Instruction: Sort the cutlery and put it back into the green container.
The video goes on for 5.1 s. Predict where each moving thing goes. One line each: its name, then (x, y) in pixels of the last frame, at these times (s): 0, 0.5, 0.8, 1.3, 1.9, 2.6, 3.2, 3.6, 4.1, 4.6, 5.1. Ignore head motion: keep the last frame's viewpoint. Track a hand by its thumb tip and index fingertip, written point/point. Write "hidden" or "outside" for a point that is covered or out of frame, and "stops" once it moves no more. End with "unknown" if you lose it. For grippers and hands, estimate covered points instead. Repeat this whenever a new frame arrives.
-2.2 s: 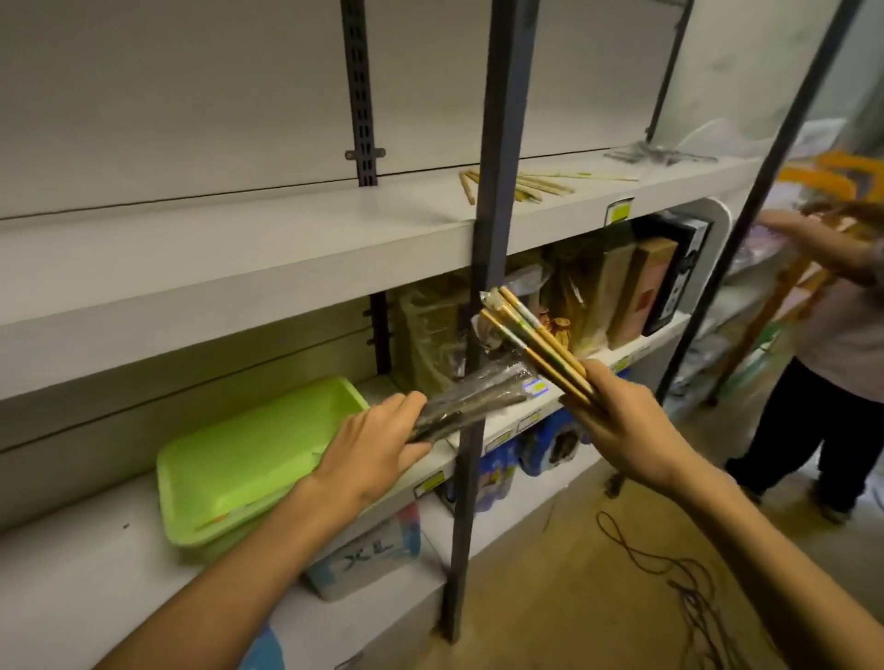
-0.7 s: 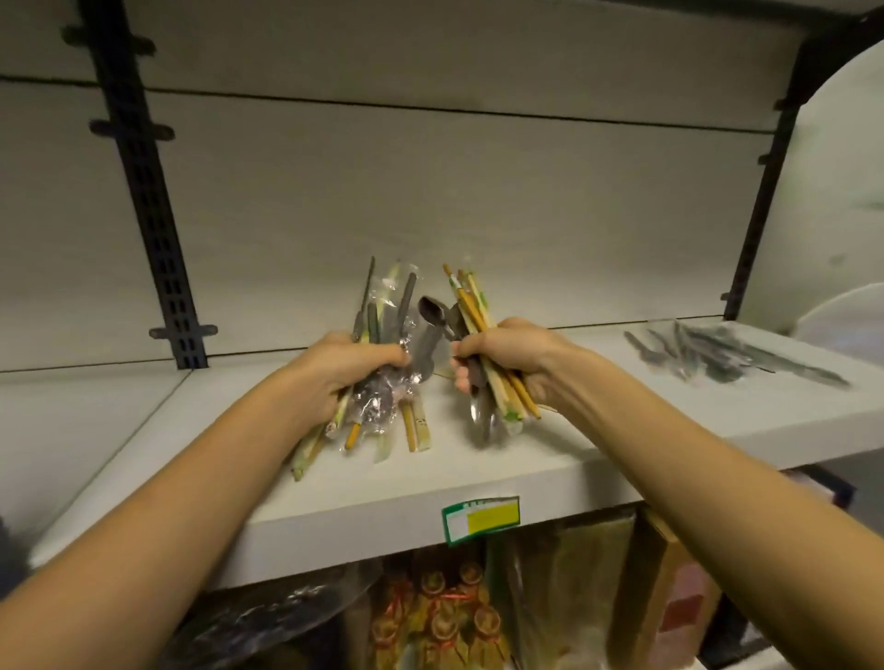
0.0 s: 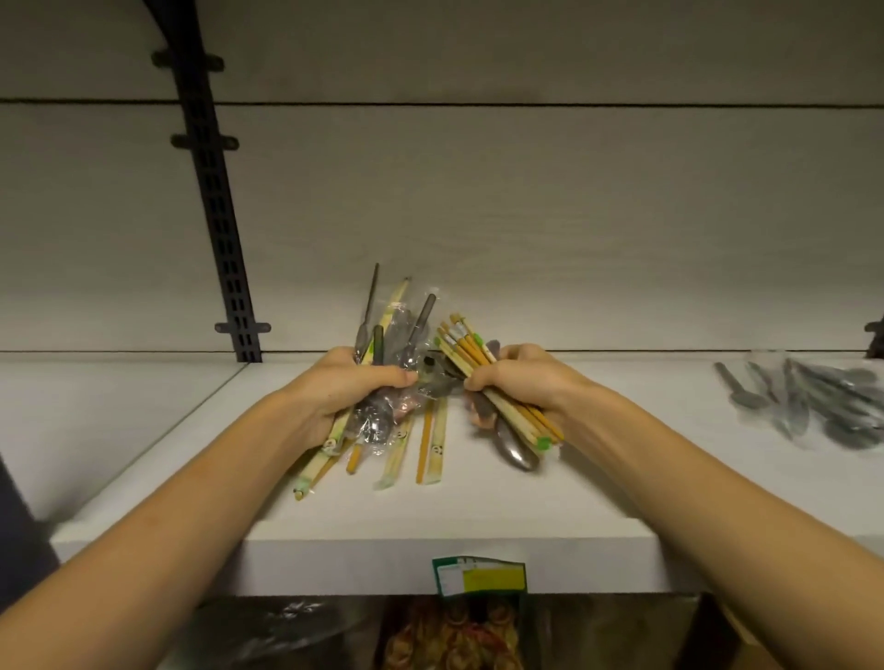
bundle of plastic-wrapped spoons and chopsticks: (378, 373) (395, 355) (496, 334) (720, 373) (699, 376) (702, 378) (710, 381) (709, 380) (692, 377) (679, 375) (679, 372)
bundle of yellow brushes, chopsticks and spoons: (497, 390) (515, 373) (643, 358) (858, 386) (838, 382) (851, 392) (866, 388) (855, 389) (837, 399) (833, 370) (817, 384)
left hand: (421, 386)/(400, 372) (427, 371)/(418, 362) (532, 349)/(518, 339) (767, 390)/(731, 373) (738, 387)/(705, 375) (739, 396)/(710, 386) (739, 396)/(726, 388) (740, 396)/(724, 388) (722, 390)/(700, 378) (711, 385)/(682, 375) (706, 382)/(673, 359)
right hand: (469, 388)/(478, 374) (485, 367)/(480, 364) (606, 349)/(603, 351) (823, 394)/(820, 370) (806, 379)/(810, 377) (818, 393)/(836, 379) (817, 382)/(826, 381) (808, 383)/(818, 384) (782, 396)/(809, 385) (766, 376)/(791, 362) (757, 378)/(790, 376)

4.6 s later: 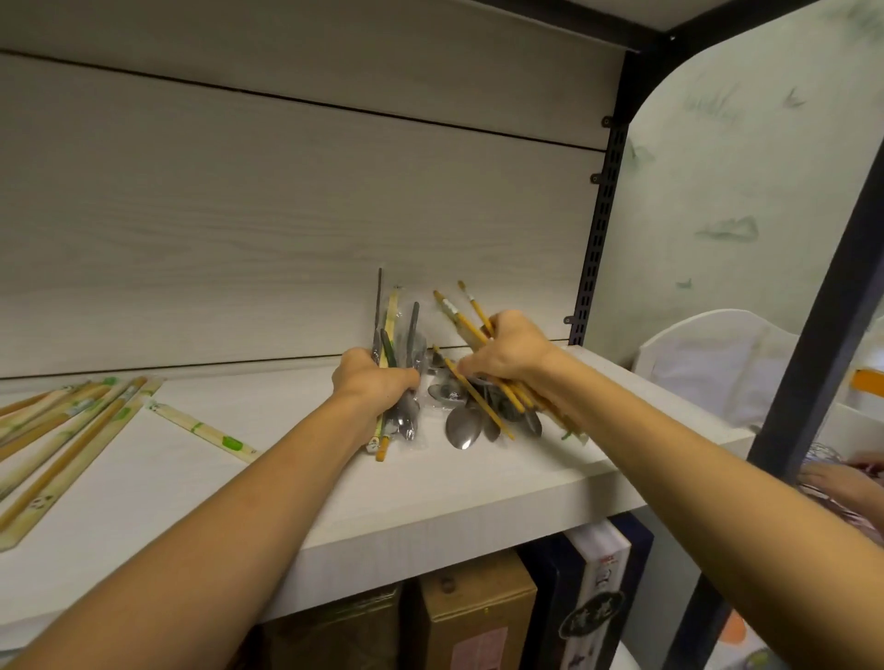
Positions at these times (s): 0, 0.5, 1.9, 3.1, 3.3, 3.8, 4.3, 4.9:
bundle of plastic-wrapped spoons and chopsticks: (395, 374) (396, 372) (408, 362) (399, 359) (397, 366) (398, 370) (403, 359) (403, 357)
bundle of yellow brushes, chopsticks and spoons: (504, 359) (497, 373) (500, 365) (506, 365) (504, 366) (500, 366) (493, 351) (485, 358)
left hand: (419, 381)/(401, 374) (414, 379)/(393, 359) (451, 338)/(430, 335) (425, 361)/(421, 357) (414, 366)/(417, 373) (420, 366)/(423, 360) (441, 361)/(422, 343) (441, 355)/(427, 343)
right hand: (458, 369)/(479, 354) (455, 371)/(480, 367) (465, 351)/(473, 341) (478, 351)/(490, 341) (476, 352)/(487, 342) (466, 345)/(478, 340) (450, 322)/(464, 320) (444, 329)/(458, 327)

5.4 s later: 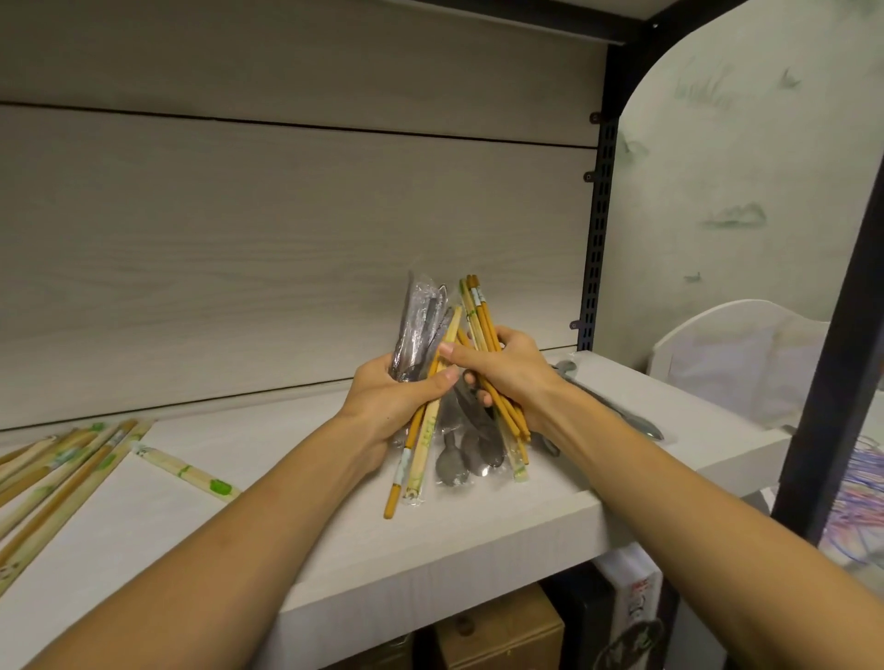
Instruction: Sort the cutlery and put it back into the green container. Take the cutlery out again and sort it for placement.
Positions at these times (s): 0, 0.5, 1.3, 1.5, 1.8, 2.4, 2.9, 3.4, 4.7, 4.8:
bundle of plastic-wrapped spoons and chopsticks: (416, 359) (420, 360) (425, 395) (432, 391) (434, 398) (434, 398) (434, 398) (434, 398) hidden hidden
bundle of yellow brushes, chopsticks and spoons: (495, 373) (488, 384) (498, 385) (508, 381) (516, 371) (457, 335) (121, 439) outside hidden hidden
single yellow paintbrush: (410, 442) (414, 439) (421, 456) (426, 462) (426, 455) (323, 407) outside hidden outside outside
left hand: (463, 376)/(447, 366) (462, 377)/(443, 364) (460, 403)/(431, 385) (462, 411)/(423, 356) (444, 410)/(409, 417) (347, 355)/(339, 372) outside outside unknown
right hand: (440, 346)/(455, 346) (445, 361)/(456, 356) (471, 359)/(479, 351) (483, 358)/(492, 349) (497, 347)/(505, 338) (424, 309)/(431, 307) (78, 423)/(93, 407) outside/(47, 407) unknown

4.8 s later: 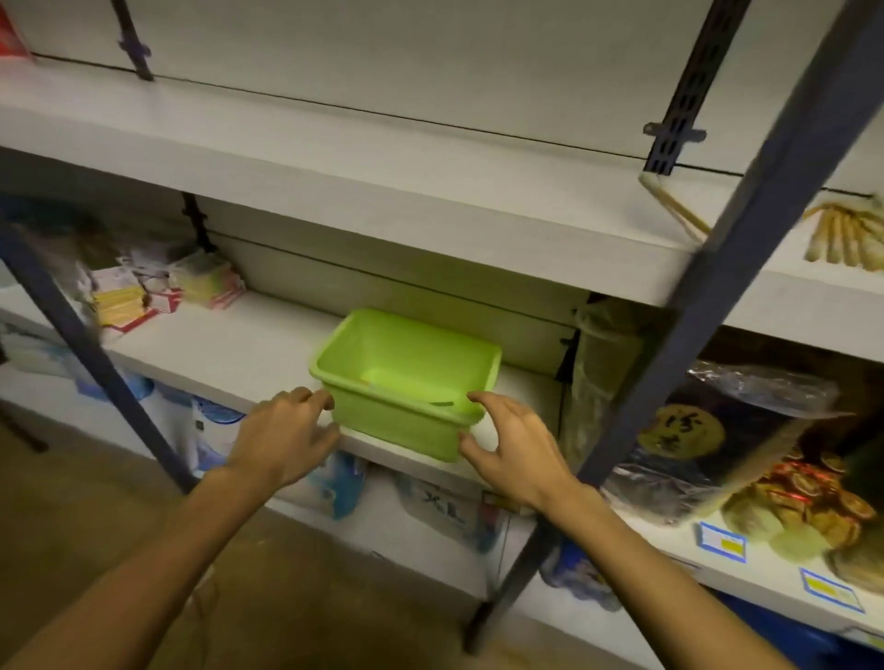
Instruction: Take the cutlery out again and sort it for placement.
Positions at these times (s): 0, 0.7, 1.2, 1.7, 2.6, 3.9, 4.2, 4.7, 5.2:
small bunch of wrapped cutlery and brushes: hidden (383, 396) (386, 411) (392, 406) (400, 413) (406, 412) (399, 381) (386, 344) (491, 481)
bunch of yellow paintbrushes: hidden hidden (396, 378) (383, 356) (394, 350) (396, 355) (388, 333) (424, 323) (597, 496)
left hand: (335, 426)/(324, 409) (376, 402)/(377, 397) (375, 384)/(387, 362) (398, 396)/(398, 366) (374, 437)/(408, 394) (397, 422)/(395, 408) (391, 378)/(399, 363) (384, 350)/(392, 334) (493, 517)/(466, 511)
right hand: (459, 432)/(468, 395) (412, 413)/(410, 378) (418, 401)/(413, 386) (415, 386)/(412, 376) (416, 377)/(422, 380) (413, 376)/(424, 382) (415, 355)/(425, 352) (455, 372)/(469, 380) (594, 561)/(583, 592)

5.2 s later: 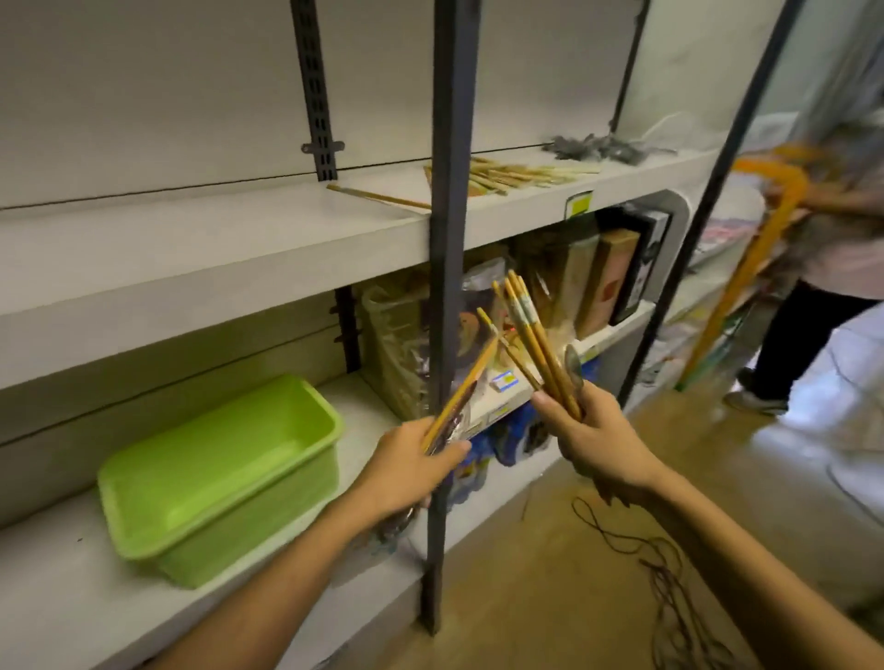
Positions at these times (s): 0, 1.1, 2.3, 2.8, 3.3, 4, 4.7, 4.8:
small bunch of wrapped cutlery and brushes: (445, 426) (555, 141) (480, 161) (481, 165) (475, 171) stops
bunch of yellow paintbrushes: (536, 348) (687, 115) (561, 138) (557, 151) stops
plastic-wrapped metal spoons: (575, 376) (661, 129) (533, 120) (534, 128) (529, 130) (526, 154) (522, 120) (510, 130)
left hand: (464, 443)/(449, 456) (579, 129)/(577, 132) (499, 136)/(469, 131) (494, 137)/(474, 139) (473, 142)/(468, 142) (470, 147)/(466, 147) (488, 142)/(479, 147) (480, 145)/(478, 154)
right hand: (534, 396)/(544, 411) (628, 130)/(629, 135) (524, 146)/(527, 149) (526, 129)/(527, 143) (529, 135)/(519, 138) (523, 136)/(516, 138) (524, 126)/(520, 114) (512, 122)/(512, 117)

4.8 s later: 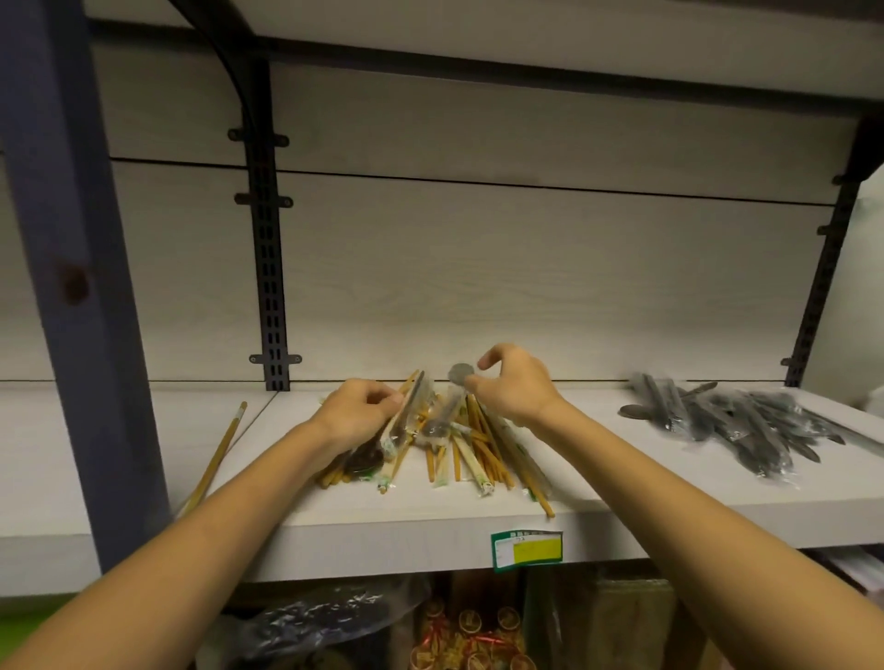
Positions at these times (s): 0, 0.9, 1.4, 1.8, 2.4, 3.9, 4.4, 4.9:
small bunch of wrapped cutlery and brushes: (396, 428) (384, 439) (381, 438) (397, 434) hidden hidden hidden hidden
plastic-wrapped metal spoons: (467, 378) (428, 387) (429, 383) (443, 381) (481, 373) (729, 420) hidden hidden
single metal spoon: hidden hidden hidden (421, 439) (394, 395) hidden hidden hidden
pile of wrapped chopsticks and brushes: (445, 442) (445, 442) (445, 442) (445, 442) (445, 442) (445, 442) (467, 434) (414, 438)
left hand: (404, 395)/(410, 403) (396, 422)/(388, 428) (396, 421)/(383, 418) (415, 408)/(399, 408) (403, 381)/(394, 366) (649, 382)/(615, 374) (371, 414)/(331, 406) (385, 425)/(382, 416)
right hand: (462, 371)/(483, 360) (402, 412)/(425, 379) (418, 411)/(434, 370) (436, 408)/(447, 368) (480, 400)/(486, 361) (684, 378)/(667, 339) (526, 440)/(497, 393) (434, 443)/(423, 413)

